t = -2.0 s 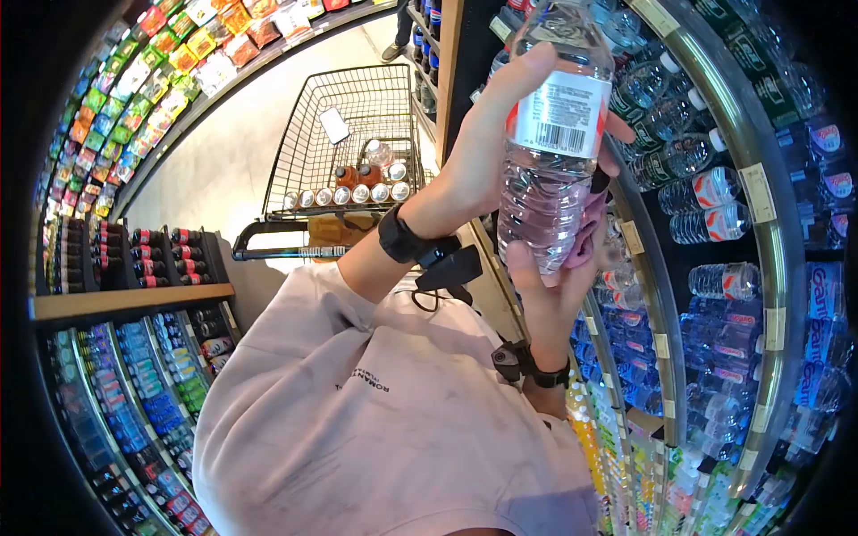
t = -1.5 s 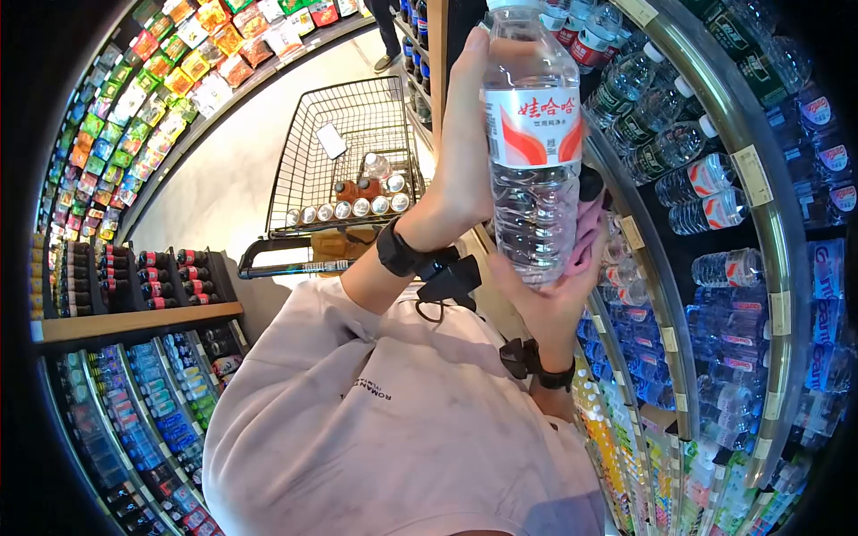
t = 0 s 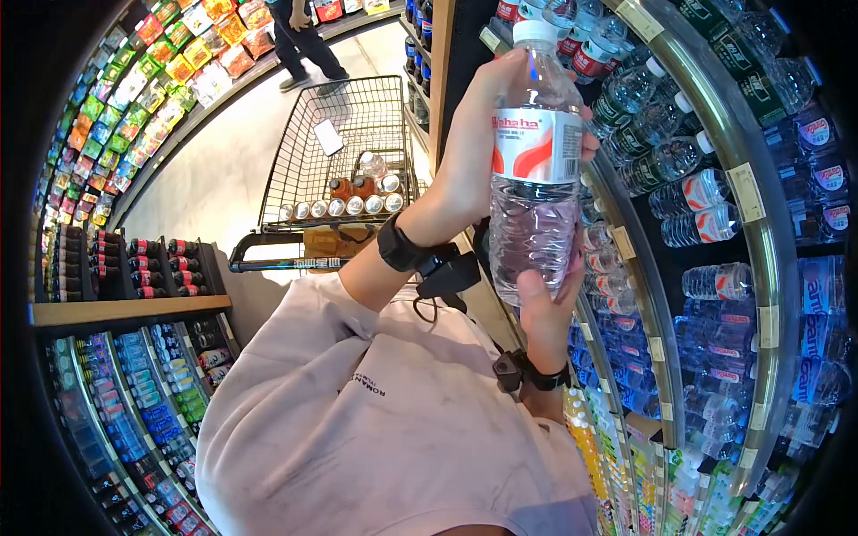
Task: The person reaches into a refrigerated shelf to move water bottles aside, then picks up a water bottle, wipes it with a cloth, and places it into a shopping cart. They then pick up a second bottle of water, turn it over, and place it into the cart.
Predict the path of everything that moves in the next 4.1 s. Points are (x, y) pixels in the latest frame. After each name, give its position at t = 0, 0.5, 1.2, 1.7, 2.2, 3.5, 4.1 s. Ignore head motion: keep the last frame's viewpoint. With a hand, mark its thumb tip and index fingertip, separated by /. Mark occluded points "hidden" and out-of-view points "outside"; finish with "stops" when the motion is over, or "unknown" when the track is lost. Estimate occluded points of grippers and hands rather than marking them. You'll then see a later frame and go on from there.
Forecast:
clear water bottle with red and white label: (535, 163) (539, 162) (526, 161) (526, 167) (536, 177) (572, 175) (595, 177)
pink cloth with black trim: (579, 241) (575, 227) (563, 227) (562, 233) (571, 242) (607, 237) (617, 270)
left hand: (521, 55)/(574, 91) (511, 52)/(555, 74) (493, 56)/(534, 71) (493, 65)/(533, 72) (514, 77)/(551, 94) (542, 409)/(607, 385) (617, 197)/(567, 71)
right hand: (511, 272)/(563, 214) (473, 255)/(568, 206) (461, 255)/(556, 209) (463, 261)/(555, 212) (471, 270)/(560, 213) (518, 252)/(588, 204) (501, 277)/(612, 224)

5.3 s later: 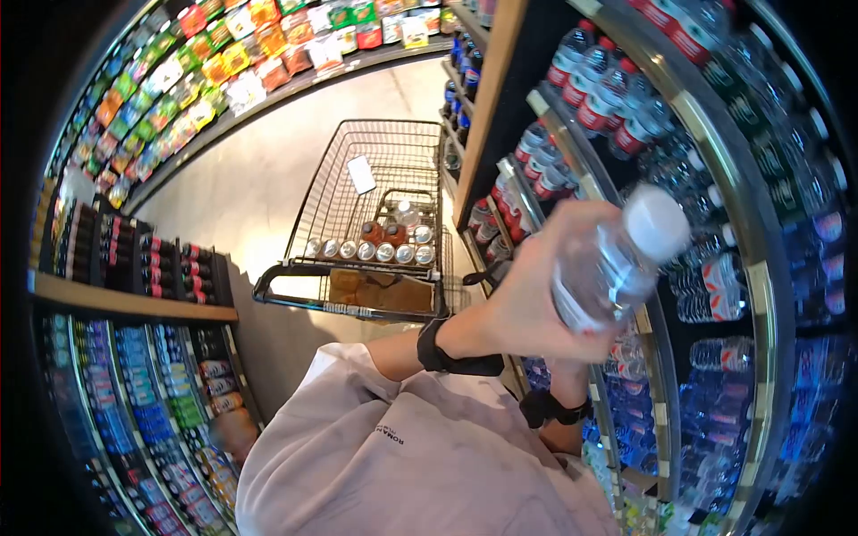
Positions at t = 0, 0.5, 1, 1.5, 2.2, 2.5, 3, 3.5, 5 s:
clear water bottle with red and white label: (597, 279) (440, 208) (441, 157) (390, 149) (419, 200) stops
clear water bottle with red and white label: (711, 304) (711, 304) (711, 304) (711, 304) (711, 304) (711, 304) (711, 304) (714, 296) (619, 434)
pink cloth with black trim: hidden (478, 151) (449, 107) (449, 138) (449, 166) (505, 211) (585, 391) (617, 499) (633, 498)
left hand: (607, 335)/(616, 212) (430, 225)/(385, 108) (383, 169)/(355, 118) (351, 193)/(343, 175) (338, 193)/(342, 184) (432, 212)/(440, 203) (607, 320)/(600, 326) (741, 366)/(753, 341) (664, 508)/(686, 478)
right hand: (588, 292)/(584, 261) (466, 215)/(510, 168) (467, 100)/(473, 101) (391, 123)/(403, 121) (445, 166)/(451, 153) (509, 207)/(510, 206) (589, 395)/(590, 394) (620, 502)/(619, 500) (613, 497)/(650, 473)

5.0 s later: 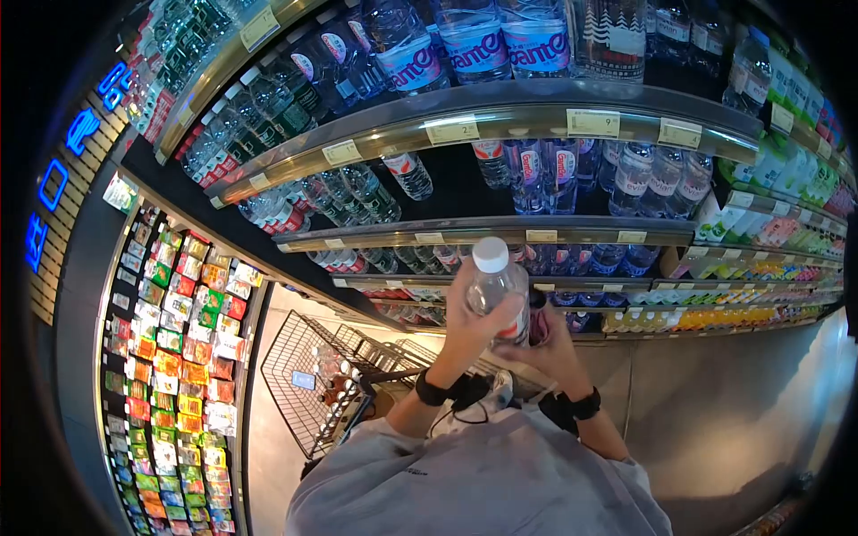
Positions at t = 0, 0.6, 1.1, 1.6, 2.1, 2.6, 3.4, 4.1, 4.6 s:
clear water bottle with red and white label: (499, 301) (509, 345) (402, 418) (362, 462) (355, 443) (339, 456) (342, 472) (342, 477) (338, 478)
pink cloth with black trim: (539, 319) (457, 354) (368, 466) (287, 480) (279, 494) (264, 502) (264, 501) (270, 508) (269, 508)
left hand: (517, 296)/(499, 254) (486, 409)/(443, 344) (357, 463)/(316, 439) (303, 527)/(321, 504) (331, 511)/(318, 472) (316, 518)/(288, 472) (304, 534)/(295, 480) outside/(299, 497) outside/(297, 503)
right hand: (498, 349)/(516, 289) (473, 399)/(487, 354) (341, 458)/(359, 430) (287, 508)/(287, 462) (266, 495)/(266, 467) (258, 504)/(247, 476) (261, 513)/(256, 475) (265, 519)/(262, 482) (262, 514)/(259, 484)

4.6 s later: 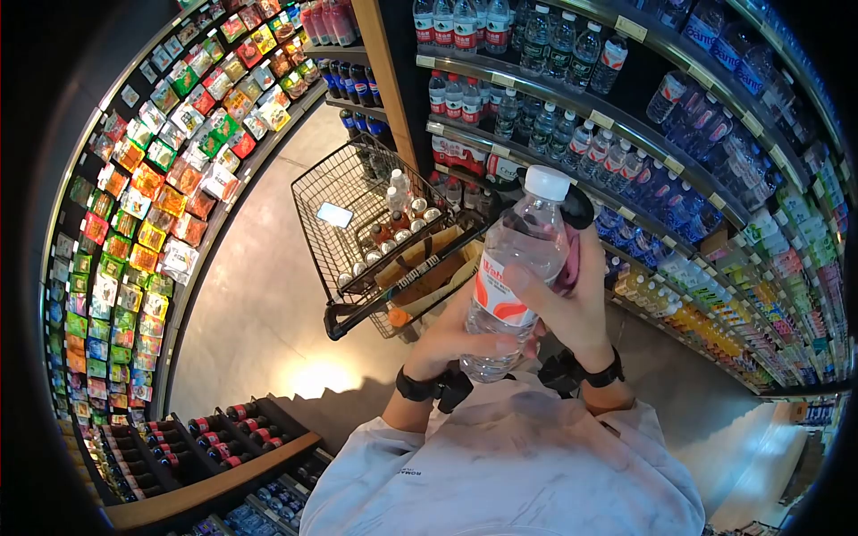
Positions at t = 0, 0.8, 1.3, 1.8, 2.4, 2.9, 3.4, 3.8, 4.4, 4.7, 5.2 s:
clear water bottle with red and white label: (513, 279) (565, 217) (674, 166) (699, 168) (688, 139) (672, 102) (655, 97) (646, 95) (653, 109) (666, 129) (697, 159)
pink cloth with black trim: (571, 244) (598, 209) (662, 180) (684, 138) (679, 109) (686, 117) (674, 114) (666, 110) (633, 97) (652, 106) (679, 138)
left hand: (510, 345)/(525, 278) (568, 281)/(524, 203) (643, 228)/(621, 161) (678, 221)/(650, 178) (629, 183)/(633, 128) (637, 178)/(612, 137) (622, 173)/(600, 137) (612, 170)/(594, 139) (613, 170)/(600, 110) (633, 179)/(625, 161) (677, 191)/(659, 182)
right hand: (506, 276)/(539, 206) (545, 222)/(568, 171) (669, 156)/(654, 147) (697, 173)/(686, 154) (680, 160)/(682, 126) (654, 126)/(671, 80) (634, 119)/(659, 80) (627, 112)/(651, 77) (648, 113)/(651, 103) (670, 142)/(673, 116) (710, 165)/(694, 142)

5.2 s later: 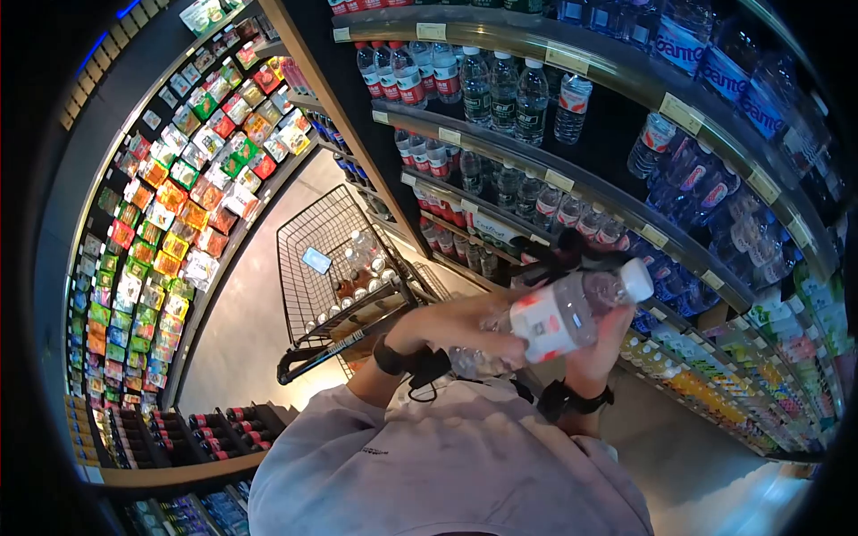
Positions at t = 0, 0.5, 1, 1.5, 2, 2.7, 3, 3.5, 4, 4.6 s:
clear water bottle with red and white label: (556, 318) (500, 235) (253, 232) (217, 250) (229, 272) (296, 269) (306, 274) (294, 251) hidden hidden
pink cloth with black trim: (570, 259) (483, 223) (379, 226) (305, 231) (256, 236) (310, 240) (320, 255) (353, 219) (599, 312) (658, 432)
left hand: (520, 355)/(544, 312) (502, 295)/(463, 218) (312, 252)/(290, 206) (265, 251)/(244, 225) (279, 265)/(255, 238) (284, 288)/(279, 281) (286, 287)/(283, 281) (348, 255)/(350, 244) (537, 257)/(537, 255) (662, 148)/(645, 117)
right hand: (611, 309)/(608, 257) (493, 263)/(519, 232) (365, 255)/(361, 230) (327, 246)/(320, 255) (256, 250)/(258, 234) (309, 257)/(309, 246) (322, 267)/(318, 259) (356, 209)/(355, 205) (603, 321)/(609, 306) (658, 445)/(665, 435)

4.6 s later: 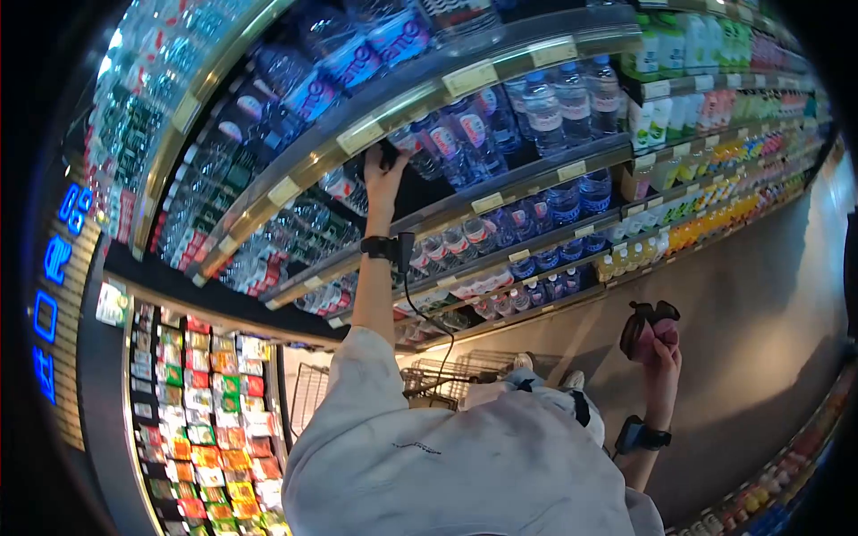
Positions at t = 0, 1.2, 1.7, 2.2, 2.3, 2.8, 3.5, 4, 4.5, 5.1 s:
clear water bottle with red and white label: (413, 151) (448, 243) (491, 284) (425, 325) (407, 341) (397, 375) (410, 381) (395, 353) (384, 349) (368, 338)
pink cloth with black trim: (650, 332) (523, 247) (537, 310) (434, 331) (405, 345) (344, 333) (356, 344) (390, 375) (382, 392) (374, 401)
left hand: (406, 152)/(382, 143) (431, 231)/(413, 202) (454, 272)/(449, 237) (414, 358)/(372, 312) (399, 379)/(353, 338) (356, 428)/(368, 391) (371, 465)/(376, 410) (395, 416)/(362, 372) (385, 419)/(365, 377) (374, 403)/(336, 370)
right hand: (660, 343)/(661, 327) (534, 260)/(533, 224) (494, 352)/(507, 293) (415, 358)/(423, 305) (373, 363)/(383, 317) (365, 361)/(367, 331) (399, 362)/(391, 336) (368, 407)/(391, 336) (357, 415)/(378, 351) (381, 423)/(371, 378)

